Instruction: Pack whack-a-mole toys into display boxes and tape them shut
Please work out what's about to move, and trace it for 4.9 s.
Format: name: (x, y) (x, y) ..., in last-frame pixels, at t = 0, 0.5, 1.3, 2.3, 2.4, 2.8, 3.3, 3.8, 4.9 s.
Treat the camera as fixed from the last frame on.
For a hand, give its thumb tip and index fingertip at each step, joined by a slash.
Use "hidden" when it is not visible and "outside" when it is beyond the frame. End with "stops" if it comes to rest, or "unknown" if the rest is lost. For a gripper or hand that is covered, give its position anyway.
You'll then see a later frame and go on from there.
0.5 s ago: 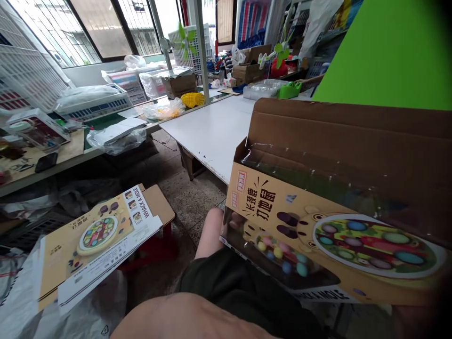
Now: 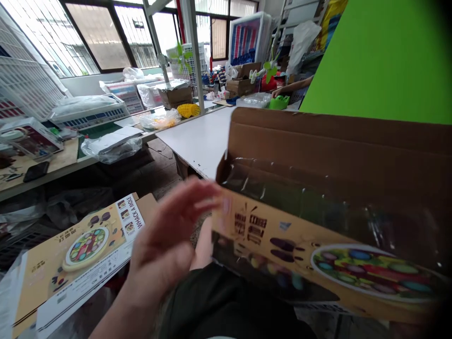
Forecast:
whack-a-mole display box: hidden (268, 225) (283, 241) (273, 246) (274, 246) (275, 253) (276, 251) (267, 246) (271, 230)
left hand: (187, 258)/(196, 193) (148, 185)/(172, 175) (199, 210)/(211, 194) (213, 237)/(220, 195) (214, 234)/(220, 194) (218, 229)/(225, 196) (219, 224)/(227, 197) (206, 233)/(217, 191) (273, 241)/(288, 218)

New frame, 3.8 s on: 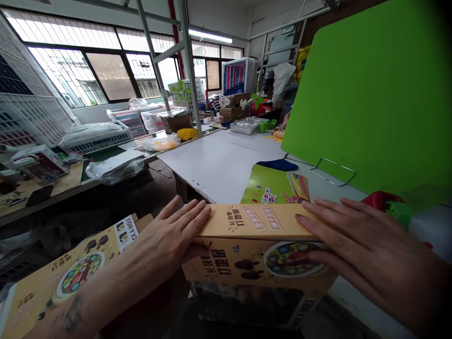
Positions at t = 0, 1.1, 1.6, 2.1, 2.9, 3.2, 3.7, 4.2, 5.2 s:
whack-a-mole display box: (256, 254) (257, 239) (256, 241) (255, 240) (255, 253) (256, 255) (259, 255) (270, 258) (242, 278)
strip of clear tape: hidden (412, 230) (392, 233) (368, 236) hidden hidden hidden hidden hidden
left hand: (204, 246)/(213, 209) (260, 249)/(270, 228) (253, 249)/(265, 230) (251, 246)/(267, 230) (248, 252)/(249, 213) (259, 239)/(244, 206) (263, 243)/(265, 230) (221, 240)/(222, 214) (248, 317)/(244, 237)
right hand: (320, 249)/(303, 219) (415, 231)/(423, 241) unknown

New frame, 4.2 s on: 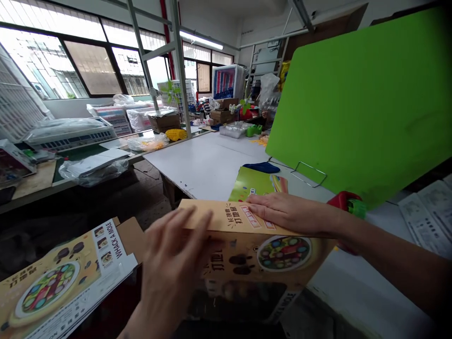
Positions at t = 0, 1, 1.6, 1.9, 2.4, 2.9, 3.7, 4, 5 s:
whack-a-mole display box: (251, 252) (225, 275) (235, 275) (233, 268) (230, 267) (232, 270) (234, 270) (237, 271) (241, 272)
yellow plastic handle: hidden (306, 224) (310, 221) (286, 215) (281, 240) (279, 242) (278, 242) (264, 245) (260, 230)
left hand: (206, 238)/(207, 213) (231, 312)/(229, 235) (209, 239)/(204, 223) (209, 229)/(201, 227) (211, 229)/(201, 233) (212, 231)/(202, 232) (213, 233)/(203, 235) stops
right hand: (249, 208)/(241, 209) (300, 216)/(307, 225) (309, 205)/(307, 212) (287, 208)/(276, 202) (280, 247)/(255, 241) (281, 249)/(258, 244) (271, 252)/(256, 251) (257, 242)/(260, 253) (254, 231)/(247, 246)

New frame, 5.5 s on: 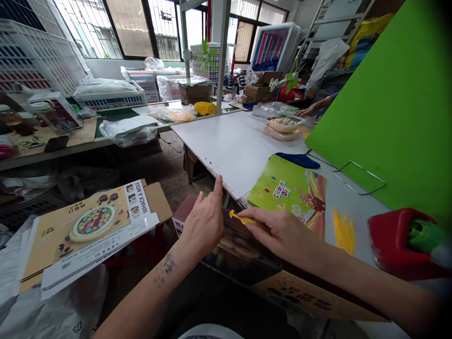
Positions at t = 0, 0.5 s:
right hand: (249, 222)/(236, 219) (244, 227)/(238, 230)

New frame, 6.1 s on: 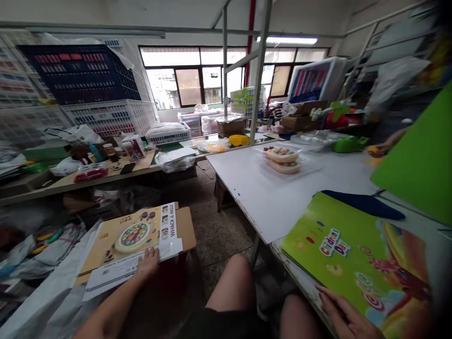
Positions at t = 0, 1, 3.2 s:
whack-a-mole display box: (133, 240) (128, 231) outside
left hand: (159, 264)/(159, 253) (151, 234)/(156, 221) (232, 301)/(233, 271)
right hand: (323, 298)/(315, 289) (311, 299)/(305, 291) outside

